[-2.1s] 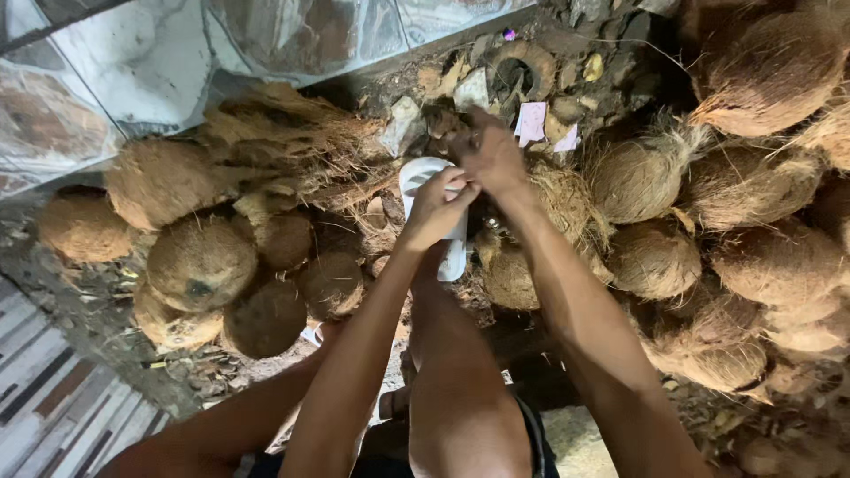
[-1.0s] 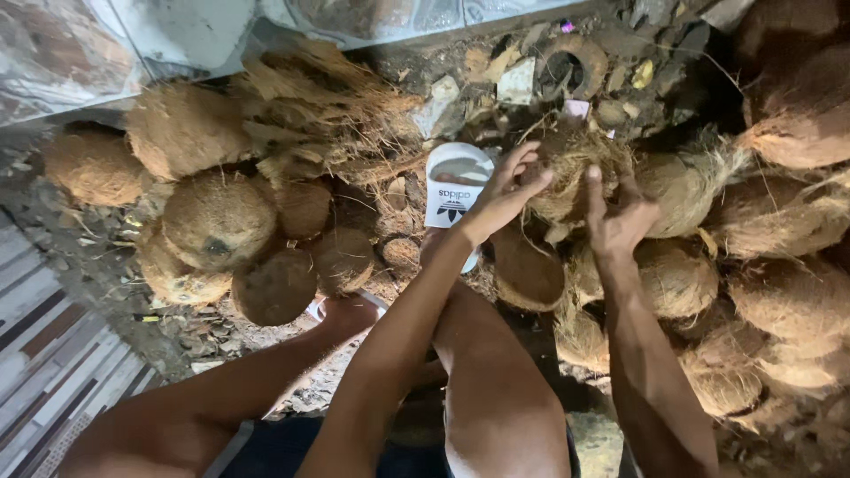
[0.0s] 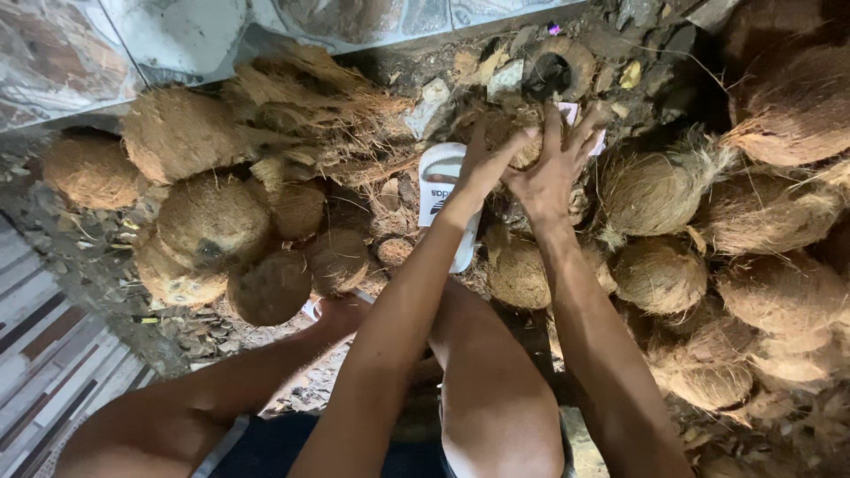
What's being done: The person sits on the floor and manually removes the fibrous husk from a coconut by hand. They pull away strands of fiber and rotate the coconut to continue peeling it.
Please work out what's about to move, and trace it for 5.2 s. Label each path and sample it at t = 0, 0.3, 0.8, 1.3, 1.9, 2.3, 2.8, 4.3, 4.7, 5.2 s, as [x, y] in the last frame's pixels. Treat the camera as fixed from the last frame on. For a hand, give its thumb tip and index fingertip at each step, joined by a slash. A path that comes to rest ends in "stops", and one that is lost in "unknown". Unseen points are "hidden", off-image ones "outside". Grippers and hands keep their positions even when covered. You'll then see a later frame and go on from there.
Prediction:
brown fibrous coconut: [518, 137] [521, 140] [418, 209] outside outside outside outside outside outside outside
left hand: [543, 131]/[491, 119] [541, 149]/[488, 127] [370, 263]/[232, 222] outside/[273, 441] outside outside/[352, 471] outside [332, 434]/[356, 379] outside/[337, 457] outside/[323, 451]
right hand: [498, 160]/[549, 108] [520, 162]/[546, 110] [443, 198]/[493, 44] outside outside outside outside outside outside outside

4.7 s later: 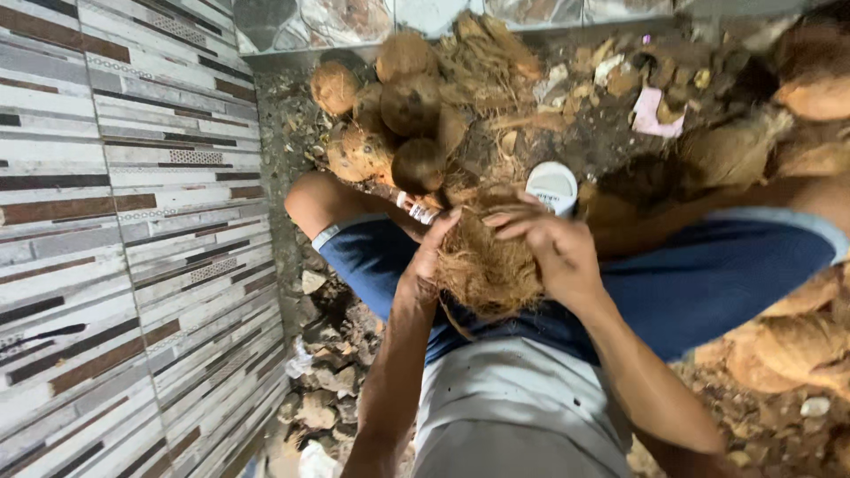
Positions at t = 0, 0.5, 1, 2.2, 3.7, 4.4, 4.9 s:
brown fibrous coconut: [489, 259] [498, 260] [496, 251] [500, 247] [469, 225] [471, 232] [481, 230]
small tuft of husk fiber: hidden hidden hidden [535, 215] hidden [523, 205] [551, 198]
left hand: [468, 215]/[477, 207] [457, 211]/[464, 211] [441, 211]/[454, 207] [450, 217]/[468, 210] [415, 209]/[429, 210] [436, 212]/[458, 194] [430, 212]/[453, 205]
right hand: [526, 236]/[498, 241] [594, 203]/[566, 244] [558, 249]/[521, 203] [526, 248]/[523, 171] [667, 185]/[648, 184] [541, 192]/[522, 215] [590, 168]/[583, 184]

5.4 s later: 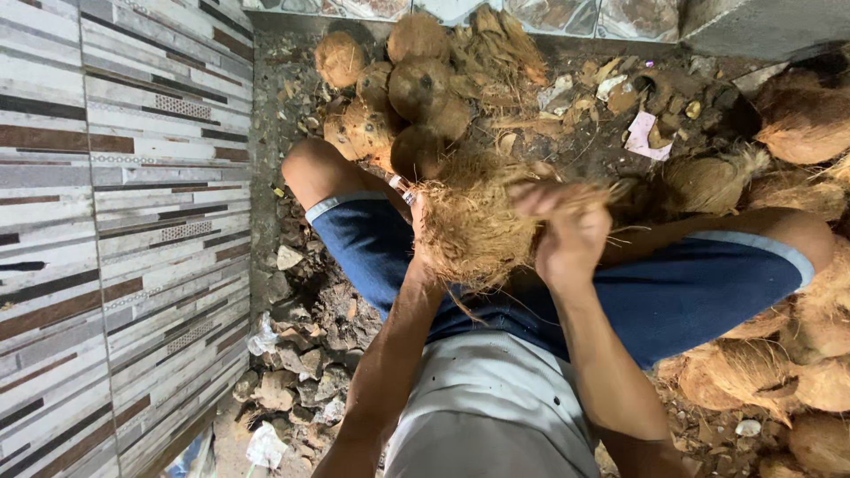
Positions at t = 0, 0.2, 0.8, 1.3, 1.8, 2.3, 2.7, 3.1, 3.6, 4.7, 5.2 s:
brown fibrous coconut: [478, 223] [480, 223] [484, 217] [475, 238] [483, 260] [505, 312] [488, 269] [498, 194] [492, 215] [502, 236] [501, 237]
small tuft of husk fiber: [582, 198] [610, 184] [641, 188] [720, 97] [547, 108] [495, 37] [485, 16] hidden hidden hidden hidden
left hand: [418, 187]/[464, 184] [418, 196]/[460, 192] [430, 191]/[460, 185] [435, 219]/[432, 222] [419, 242]/[431, 244] [447, 293]/[457, 299] [436, 244]/[453, 252] [440, 181]/[475, 184] [456, 191]/[477, 197] [469, 205]/[480, 201] [473, 213]/[482, 210]
right hand: [571, 207]/[545, 212] [599, 188]/[595, 205] [638, 188]/[607, 189] [705, 119]/[719, 108] [543, 115]/[541, 113] [493, 72]/[502, 34] [516, 33]/[539, 18] [561, 166]/[542, 160] [544, 222]/[548, 159] [567, 222]/[543, 201] [623, 183]/[598, 216]

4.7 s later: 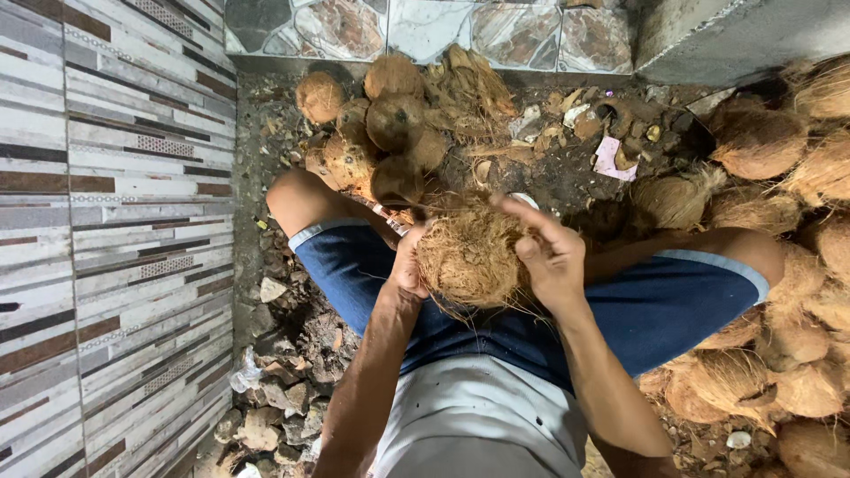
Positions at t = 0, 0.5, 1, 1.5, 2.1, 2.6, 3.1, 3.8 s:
left hand: [442, 227]/[453, 223] [445, 234]/[454, 231] [428, 226]/[439, 220] [429, 228]/[441, 219] [439, 230]/[450, 223] [437, 230]/[454, 221] [434, 230]/[453, 225] [449, 250]/[462, 234]
right hand: [525, 238]/[503, 219] [577, 199]/[557, 232] [493, 235]/[493, 220] [542, 200]/[519, 218] [519, 198]/[505, 206] [468, 236]/[458, 241] [457, 260]/[454, 255] [497, 242]/[482, 261]

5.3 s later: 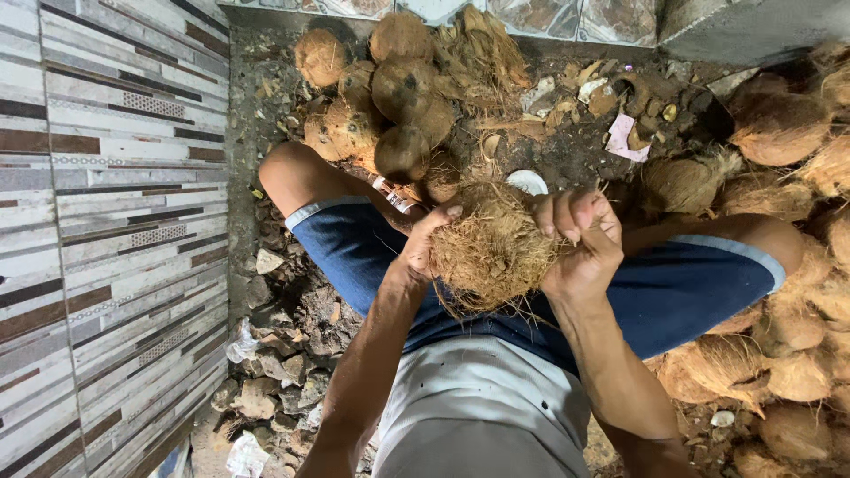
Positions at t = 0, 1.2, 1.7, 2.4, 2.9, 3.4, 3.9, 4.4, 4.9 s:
brown fibrous coconut: [491, 246] [499, 210] [496, 209] [491, 212] [484, 218] [485, 216] [458, 209] [453, 214] [447, 211]
long bunch of husk fiber: hidden hidden [548, 212] [599, 188] [539, 186] [605, 174] [514, 175] [587, 144] [499, 139]
left hand: [441, 215]/[477, 194] [508, 216]/[451, 171] [480, 218]/[422, 187] [467, 217]/[407, 182] [477, 217]/[422, 184] [475, 203]/[422, 174] [462, 195]/[420, 161] [457, 205]/[421, 175] [451, 201]/[419, 178]
right hand: [583, 214]/[578, 236] [567, 220]/[557, 237] [571, 235]/[562, 190] [608, 179]/[603, 209] [524, 229]/[525, 177] [591, 193]/[582, 210] [495, 213]/[512, 163] [570, 178]/[555, 203] [529, 190]/[500, 192]

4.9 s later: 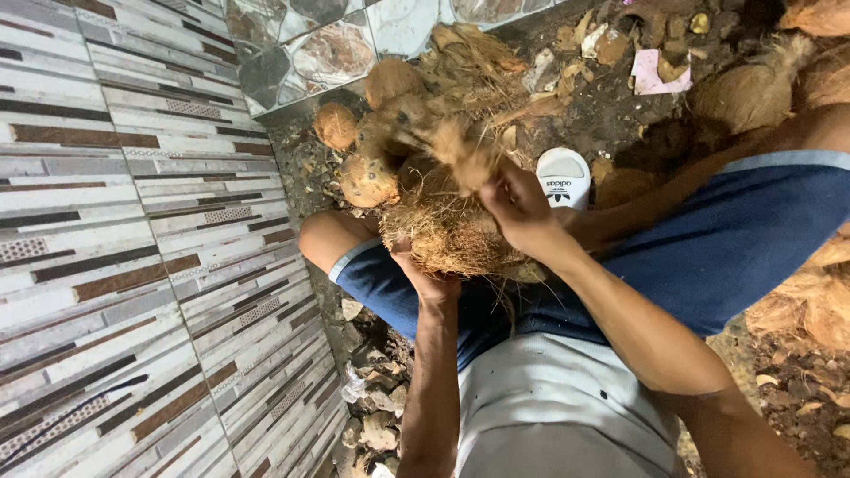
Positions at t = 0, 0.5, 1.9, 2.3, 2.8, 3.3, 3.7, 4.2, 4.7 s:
brown fibrous coconut: [454, 223] [459, 222] [448, 222] [446, 226] [422, 216] [437, 203] [447, 209] [432, 205] [456, 195]
long bunch of husk fiber: [454, 149] [551, 97] [535, 75] [456, 126] [482, 97] [459, 87] [422, 41] [444, 56] [415, 59]
left hand: [450, 214]/[422, 201] [440, 213]/[422, 204] [420, 216]/[429, 211] [408, 218]/[423, 213] [370, 210]/[395, 198] [412, 202]/[409, 188] [413, 220]/[420, 211] [408, 212]/[414, 210] [443, 194]/[423, 194]
right hand: [497, 185]/[479, 193] [553, 146]/[545, 157] [545, 144]/[537, 165] [507, 167]/[498, 194] [527, 146]/[520, 112] [519, 134]/[498, 98] [470, 83]/[445, 34] [451, 110]/[457, 75] [474, 112]/[472, 136]

